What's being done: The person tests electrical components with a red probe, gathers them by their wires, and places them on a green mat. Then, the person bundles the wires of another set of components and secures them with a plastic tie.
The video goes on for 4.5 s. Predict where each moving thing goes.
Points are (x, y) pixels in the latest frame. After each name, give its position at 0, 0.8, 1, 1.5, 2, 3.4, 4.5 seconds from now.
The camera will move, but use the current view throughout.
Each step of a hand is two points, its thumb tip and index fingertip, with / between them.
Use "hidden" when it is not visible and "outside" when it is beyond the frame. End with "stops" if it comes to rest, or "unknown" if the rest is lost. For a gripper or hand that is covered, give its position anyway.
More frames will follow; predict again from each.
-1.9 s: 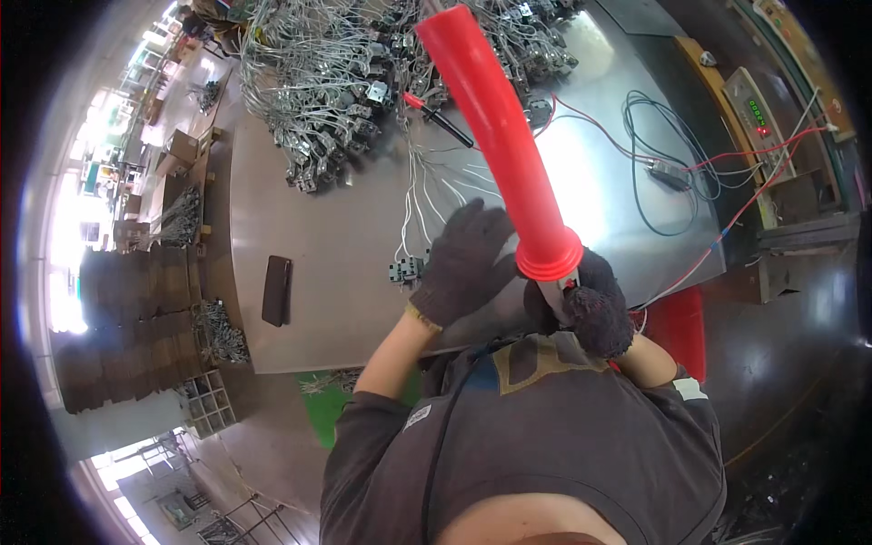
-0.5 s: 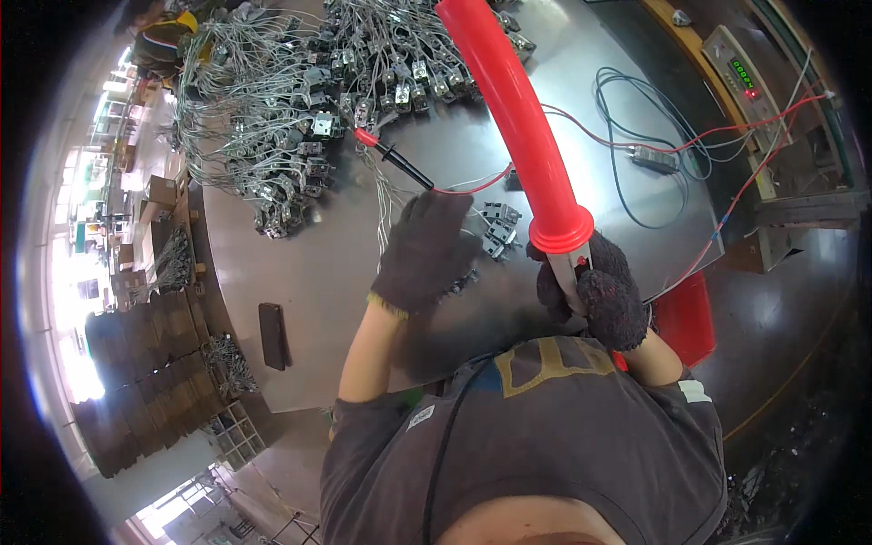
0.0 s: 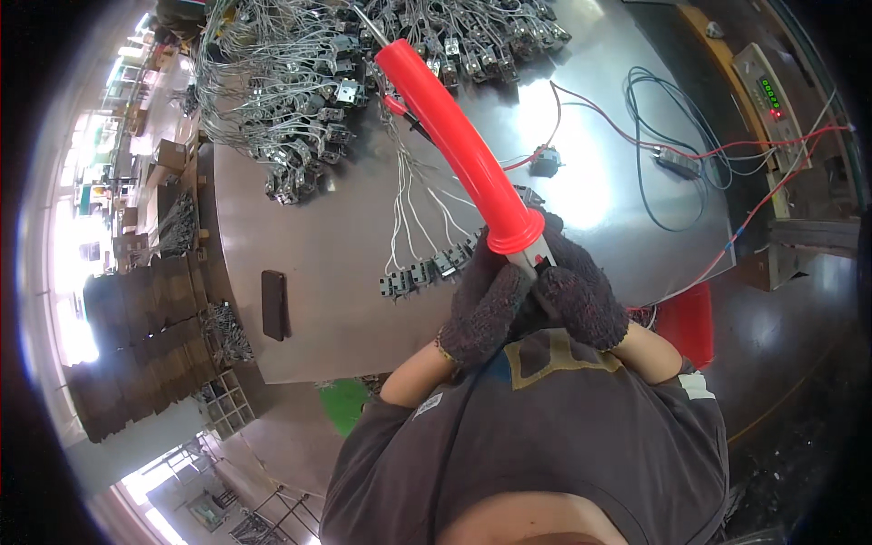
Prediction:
large red test probe with grey handle: (474, 166) (464, 168) (463, 173) (461, 177) (446, 191) (453, 173) (456, 173)
left hand: (530, 268)/(528, 219) (515, 265)/(520, 225) (512, 268)/(516, 220) (528, 288)/(519, 228) (501, 277)/(510, 229) (509, 263)/(513, 222) (506, 263)/(505, 225)
right hand: (531, 280)/(527, 229) (526, 284)/(519, 231) (529, 285)/(520, 230) (522, 300)/(510, 234) (519, 293)/(507, 237) (513, 288)/(505, 225) (510, 293)/(505, 232)

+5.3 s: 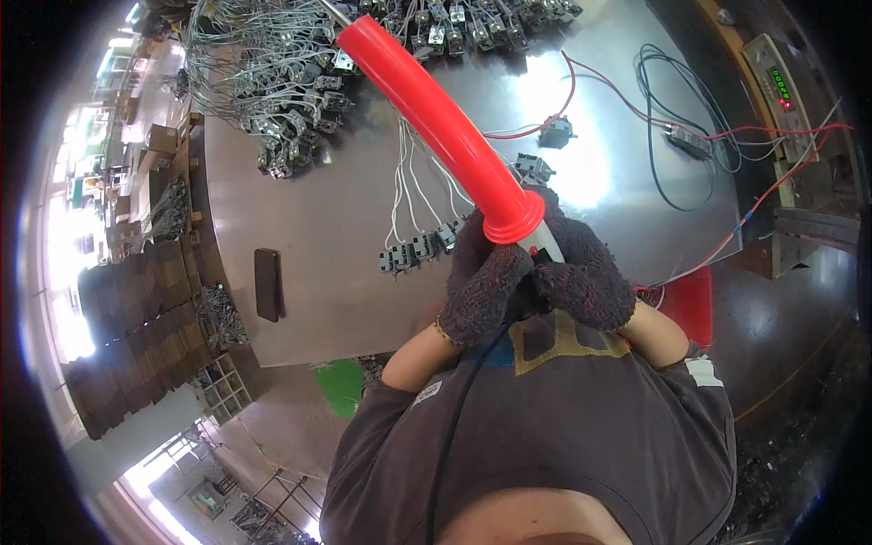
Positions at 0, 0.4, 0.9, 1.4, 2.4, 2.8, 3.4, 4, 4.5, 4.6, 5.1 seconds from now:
large red test probe with grey handle: (459, 146) (458, 146) (462, 141) (460, 136) (617, 108) (635, 120) (519, 140) (387, 145) (393, 141) (388, 143) (382, 141)
left hand: (516, 241)/(515, 200) (516, 243)/(514, 200) (525, 247)/(518, 197) (518, 234)/(514, 189) (536, 318)/(547, 295) (539, 325)/(548, 306) (509, 277)/(514, 235) (419, 319)/(490, 226) (409, 285)/(468, 211) (386, 296)/(456, 210) (420, 266)/(474, 217)
right hand: (524, 278)/(510, 217) (521, 274)/(510, 214) (517, 269)/(508, 218) (519, 265)/(511, 213) (629, 166)/(636, 156) (641, 168)/(637, 161) (572, 219)/(550, 250) (479, 312)/(448, 234) (469, 304)/(452, 242) (462, 302)/(446, 236) (453, 301)/(441, 232)

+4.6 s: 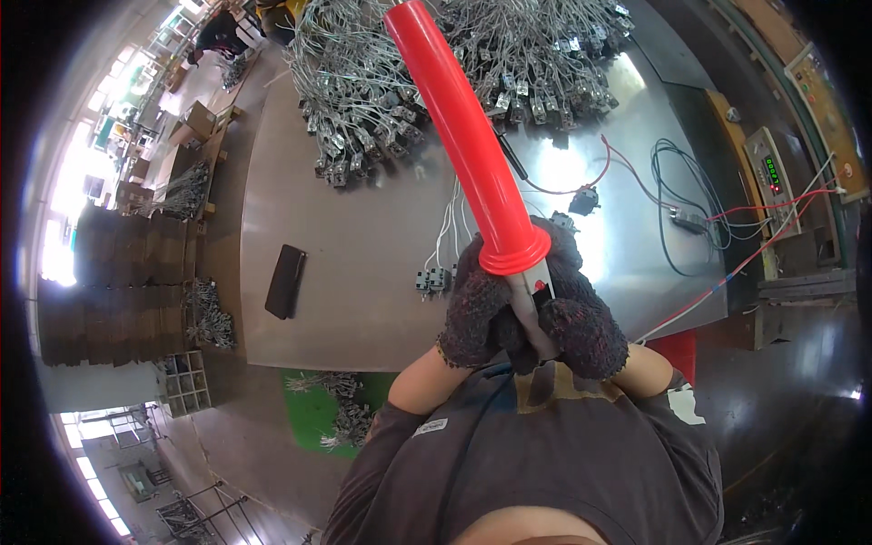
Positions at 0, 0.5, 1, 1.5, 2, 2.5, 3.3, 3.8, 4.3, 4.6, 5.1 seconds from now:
large red test probe with grey handle: (484, 163) (477, 162) (454, 214) (595, 177) (651, 149) (622, 143) stops
red and black test clip with lead: (508, 151) (508, 151) (508, 151) (508, 151) (508, 151) (508, 151) (493, 133) (484, 138) (482, 132) (481, 130) (491, 125)
tied bunch of thermostats with wires: (452, 229) (452, 229) (452, 229) (452, 229) (452, 229) (459, 197) (468, 214) stops
left hand: (471, 269)/(527, 224) (500, 253)/(537, 233) (485, 286)/(498, 252) (453, 278)/(471, 275) (455, 154)/(455, 131) (476, 126)/(479, 114) (471, 126)/(477, 123) stops
right hand: (510, 303)/(507, 248) (501, 304)/(502, 246) (510, 314)/(493, 266) (600, 248)/(584, 239) (653, 177)/(664, 169) (510, 132)/(522, 120) (492, 139)/(498, 141) (484, 143)/(493, 143) (482, 137)/(490, 138) (481, 132)/(487, 133) (487, 136)/(492, 124)

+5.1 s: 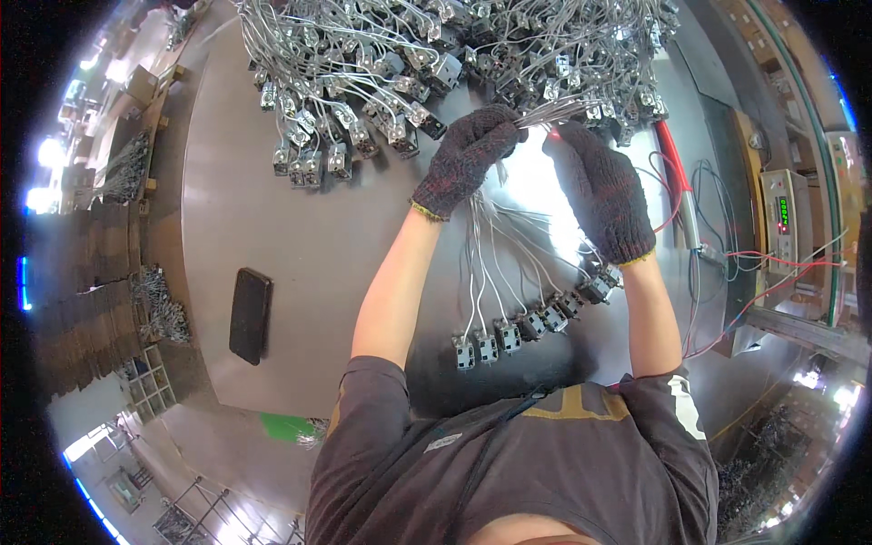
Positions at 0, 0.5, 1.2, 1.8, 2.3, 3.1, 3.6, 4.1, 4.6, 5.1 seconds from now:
large red test probe with grey handle: (677, 174) (677, 174) (677, 174) (677, 174) (678, 176) (637, 258) (547, 317) (553, 308) (549, 290) (540, 286)
red and black test clip with lead: (556, 138) (543, 137) (539, 133) (563, 173) (519, 159) (592, 142) stops
tied bunch of thermostats with wires: (507, 248) (505, 251) (504, 253) (507, 253) (487, 247) (546, 233) stops
left hand: (512, 129)/(520, 128) (525, 131)/(531, 115) (521, 129)/(529, 119) (504, 131)/(508, 108) (466, 149)/(447, 129) (550, 266)/(531, 221) (622, 410)/(625, 339) (611, 396)/(618, 340) (592, 373)/(593, 333) (585, 369)/(580, 328)
right hand: (554, 155)/(556, 135) (542, 148)/(543, 130) (541, 148)/(542, 131) (715, 221)/(720, 206) (680, 206)/(690, 205) (651, 342)/(631, 305) (618, 376)/(574, 373) (615, 410)/(581, 374) (617, 408)/(599, 342) (612, 416)/(588, 332)

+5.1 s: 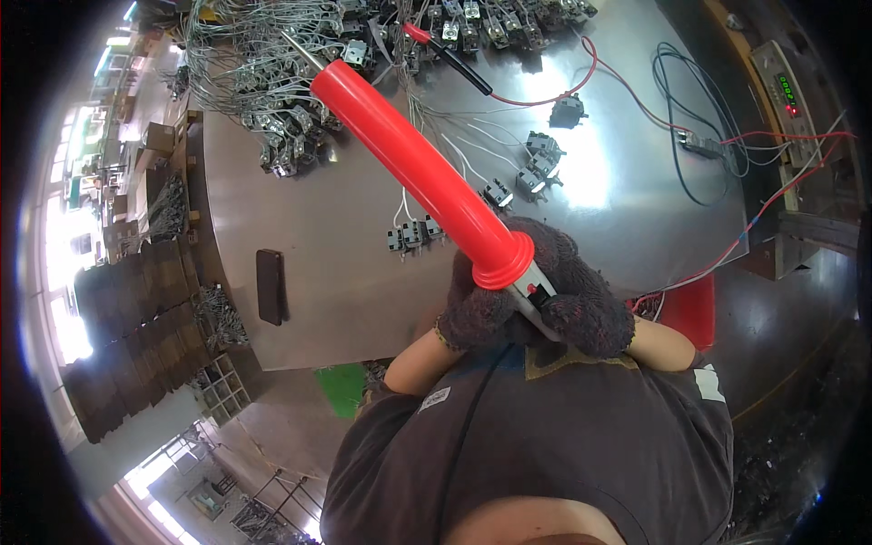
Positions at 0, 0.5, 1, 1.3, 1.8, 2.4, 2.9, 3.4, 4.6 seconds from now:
large red test probe with grey handle: (447, 196) (450, 192) (629, 158) (686, 176) (658, 141) (658, 127) (660, 120) (643, 163) (650, 161)
left hand: (509, 272)/(520, 235) (514, 285)/(524, 236) (578, 266)/(580, 220) (595, 302)/(596, 295) (604, 302)/(600, 296) (608, 302)/(606, 298) (609, 302)/(608, 297) (608, 301)/(607, 297) (605, 308)/(609, 303)
right hand: (530, 319)/(506, 232) (513, 307)/(501, 233) (651, 239)/(646, 197) (714, 229)/(717, 192) (691, 181)/(691, 143) (693, 167)/(691, 129) (697, 164)/(696, 127) (692, 206)/(685, 162) (706, 210)/(699, 161)

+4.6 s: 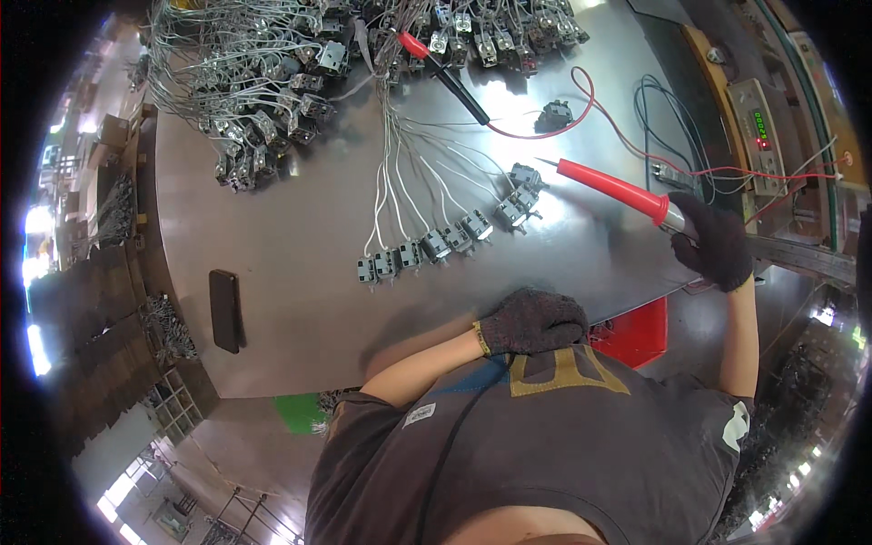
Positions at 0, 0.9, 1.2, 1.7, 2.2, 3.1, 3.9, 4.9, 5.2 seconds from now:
large red test probe with grey handle: (629, 196) (625, 199) (626, 200) (633, 213) (620, 240) (615, 254) (609, 255) (633, 244) (615, 259)
left hand: (578, 335)/(580, 329) (580, 334)/(582, 330) (579, 336)/(581, 330) (577, 336)/(579, 330) (576, 337)/(578, 328) (577, 336)/(576, 328) (578, 337)/(577, 331) (476, 217)/(475, 185) (477, 218)/(465, 194)
right hand: (677, 242)/(675, 197) (677, 241)/(673, 198) (679, 244)/(674, 198) (685, 261)/(678, 219) (660, 288)/(661, 246) (661, 302)/(660, 261) (657, 302)/(654, 261) (668, 299)/(668, 263) (652, 315)/(654, 275)

